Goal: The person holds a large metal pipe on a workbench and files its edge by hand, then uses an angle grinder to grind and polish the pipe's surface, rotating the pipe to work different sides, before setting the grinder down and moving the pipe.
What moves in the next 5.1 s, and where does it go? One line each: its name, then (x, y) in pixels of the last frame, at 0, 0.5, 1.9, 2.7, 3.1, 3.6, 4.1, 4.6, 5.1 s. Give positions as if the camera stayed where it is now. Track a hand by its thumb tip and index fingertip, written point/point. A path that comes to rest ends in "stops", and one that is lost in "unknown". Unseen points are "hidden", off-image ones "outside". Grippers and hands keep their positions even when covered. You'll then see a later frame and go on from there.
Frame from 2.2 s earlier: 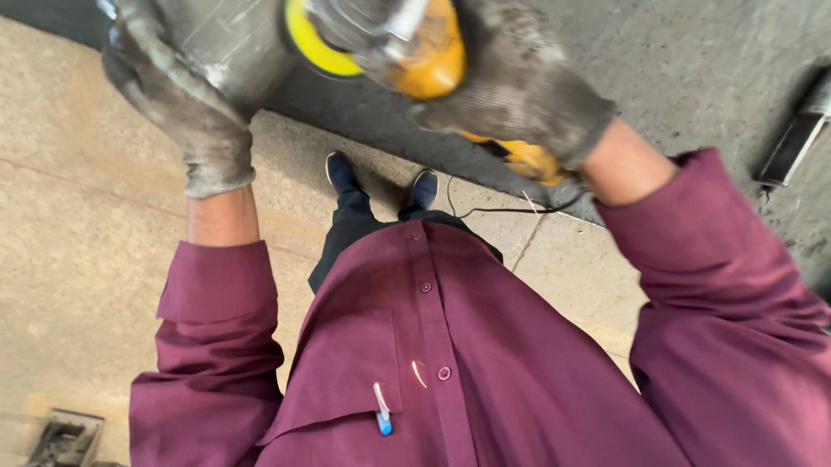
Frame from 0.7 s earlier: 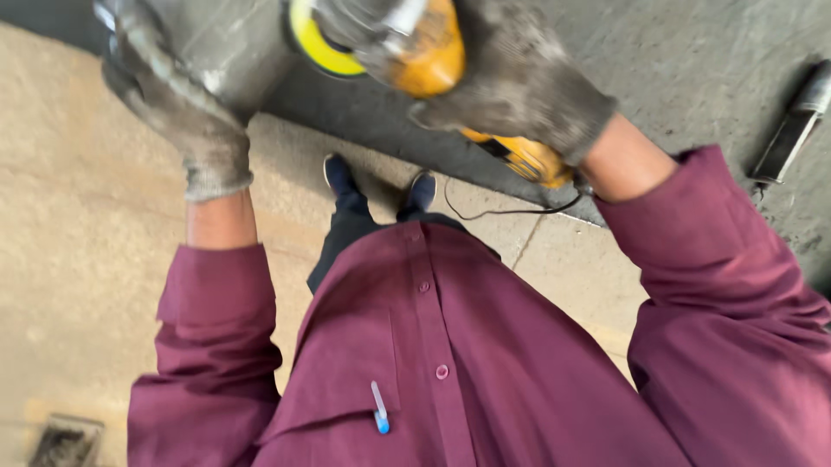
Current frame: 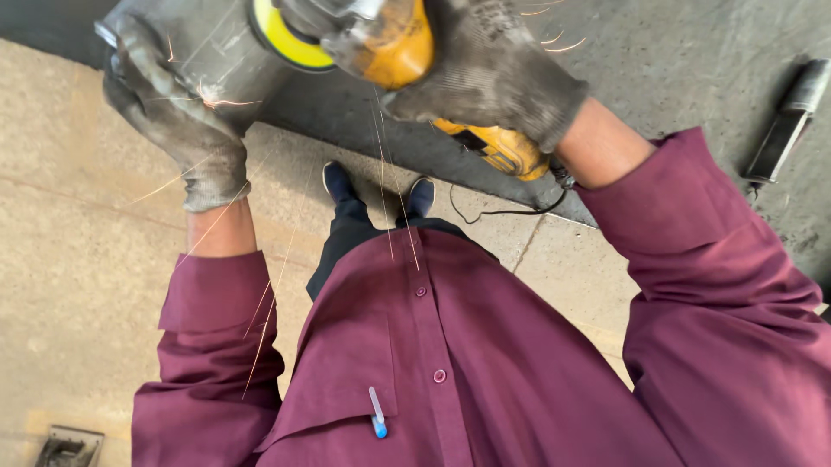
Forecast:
large bent steel pipe: (227, 45) (227, 43) (238, 45) (243, 41) (238, 38) (243, 39) (248, 34) (240, 29) (241, 35)
yellow angle grinder: (409, 65) (412, 63) (441, 70) (457, 98) (463, 53) (474, 46) (475, 86) (461, 99) (451, 41)
left hand: (162, 69)/(137, 21) (160, 61)/(130, 23) (158, 63)/(123, 24) (148, 52)/(123, 20) (164, 62)/(126, 27) (179, 74)/(137, 29) (158, 55)/(125, 14) (141, 41)/(116, 6) (148, 46)/(116, 9)
right hand: (402, 110)/(404, 12) (408, 111)/(414, 21) (422, 116)/(429, 19) (442, 132)/(452, 41) (431, 92)/(453, 18) (440, 81)/(449, 20) (450, 120)/(464, 31) (435, 129)/(453, 40) (421, 66)/(448, 22)

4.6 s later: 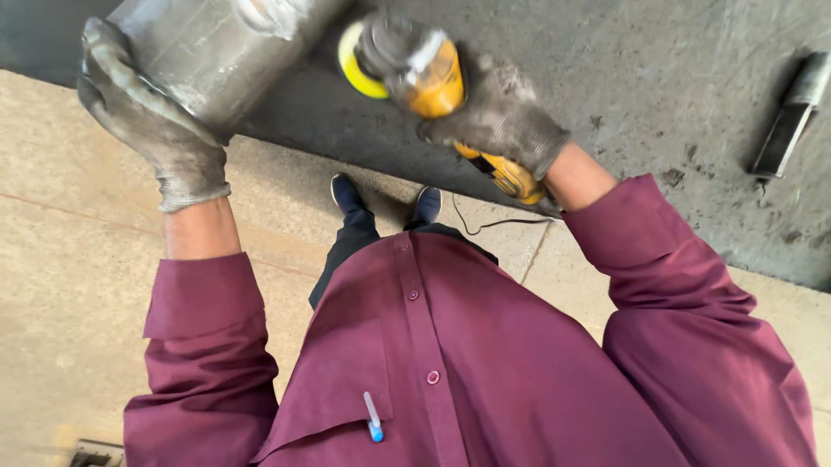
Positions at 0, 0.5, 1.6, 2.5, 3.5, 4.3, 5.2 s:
large bent steel pipe: (227, 45) (228, 51) (228, 50) (232, 42) (231, 46) (240, 38) (197, 62)
yellow angle grinder: (444, 101) (431, 44) (397, 31) (431, 26) (430, 28) (475, 45) (350, 88)
left hand: (131, 61)/(109, 30) (138, 66)/(109, 33) (144, 75)/(114, 39) (136, 81)/(111, 42) (129, 80)/(111, 39) (149, 74)/(115, 41) (157, 66)/(110, 38)
right hand: (419, 131)/(433, 43) (402, 70)/(426, 26) (392, 57)/(411, 36) (389, 19)/(400, 24) (385, 30)/(391, 28) (398, 47)/(423, 4) (355, 106)/(382, 19)

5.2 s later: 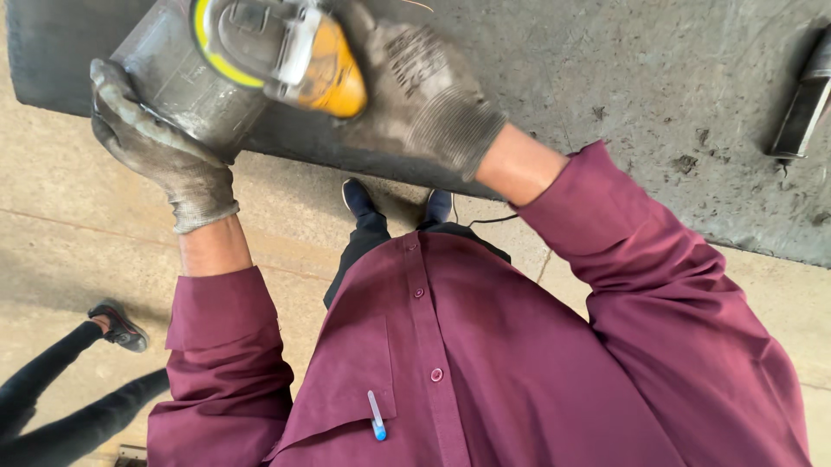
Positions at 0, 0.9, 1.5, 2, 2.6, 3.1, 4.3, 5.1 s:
large bent steel pipe: (195, 80) (236, 49) (237, 51) (234, 52) (230, 54) (213, 59) (208, 60) (238, 41)
yellow angle grinder: (340, 93) (430, 9) (432, 14) (415, 35) (416, 41) (378, 97) (374, 114) (427, 47)
left hand: (157, 88)/(112, 66) (144, 95)/(117, 67) (148, 93)/(112, 66) (137, 97)/(113, 64) (145, 92)/(110, 62) (152, 83)/(100, 64) (117, 89)/(92, 60) (113, 84)/(106, 58)
right hand: (346, 111)/(366, 21) (397, 75)/outside (408, 54)/(401, 11) (388, 64)/outside (385, 72)/(416, 2) (372, 117)/(398, 24) (363, 133)/(395, 36) (398, 76)/outside

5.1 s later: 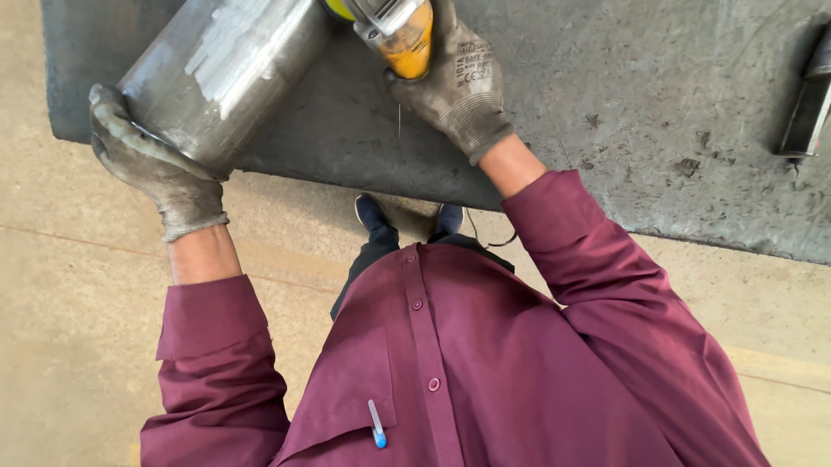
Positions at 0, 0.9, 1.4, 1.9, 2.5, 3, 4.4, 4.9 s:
large bent steel pipe: (236, 65) (253, 44) (253, 68) (253, 88) (268, 141) (265, 151) (265, 119) (276, 107)
yellow angle grinder: (413, 58) (555, 106) (610, 150) (605, 151) (434, 169) (396, 188) (436, 164) (443, 73)
left hand: (120, 110)/(115, 88) (93, 76)/(123, 58) unknown
right hand: (387, 88)/outside (539, 103)/(551, 69) (640, 145)/(599, 114) (631, 145)/(593, 110) (419, 197)/(424, 118) (387, 216)/(384, 124) (416, 183)/(424, 113) (417, 92)/(438, 66)

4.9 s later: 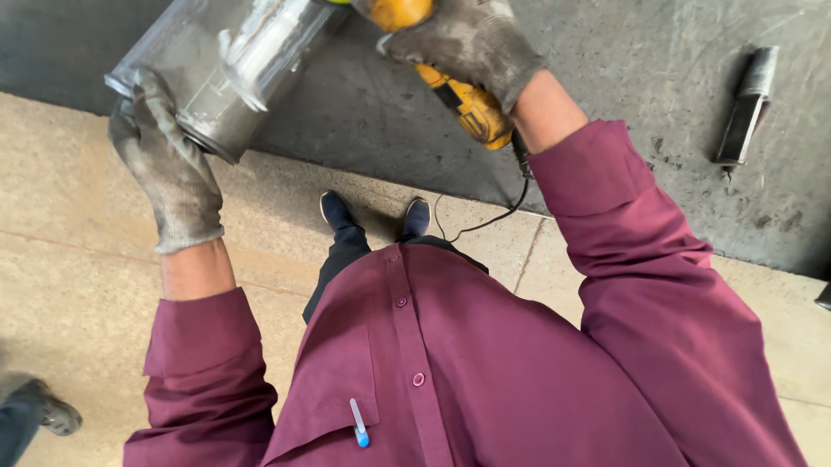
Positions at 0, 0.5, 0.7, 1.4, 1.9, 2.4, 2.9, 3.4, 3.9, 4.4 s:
large bent steel pipe: (236, 54) (233, 50) (226, 51) (228, 48) (225, 54) (243, 42) (242, 20) (219, 0) outside outside
yellow angle grinder: (422, 39) (438, 98) (410, 60) (411, 45) (433, 83) (445, 101) (558, 174) (582, 175) (588, 175) (642, 189)
left hand: (137, 89)/(156, 86) (118, 94)/(125, 76) (113, 89)/(123, 76) (122, 93)/(128, 80) (119, 102)/(126, 81) (116, 95)/(134, 78) (57, 40)/(79, 25) (68, 34)/(81, 28) (381, 170)/(379, 142) (539, 255)/(571, 245)
right hand: (394, 55)/(417, 33) (412, 114)/(434, 44) (381, 79)/(403, 13) (382, 66)/(401, 12) (405, 100)/(422, 41) (415, 113)/(433, 55) (558, 159)/(541, 140) (609, 174)/(572, 136) (617, 174)/(584, 135) (626, 181)/(595, 149)

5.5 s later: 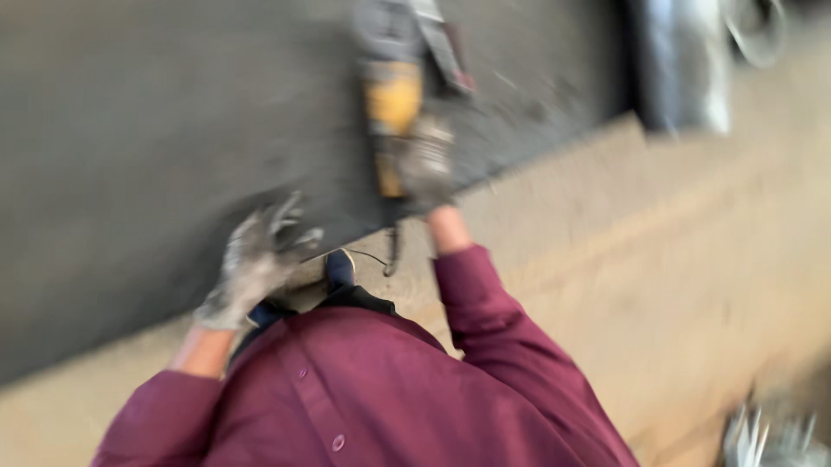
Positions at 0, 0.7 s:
left hand: (301, 239)/(285, 199) outside
right hand: (393, 138)/(420, 110) (337, 154)/(349, 141)

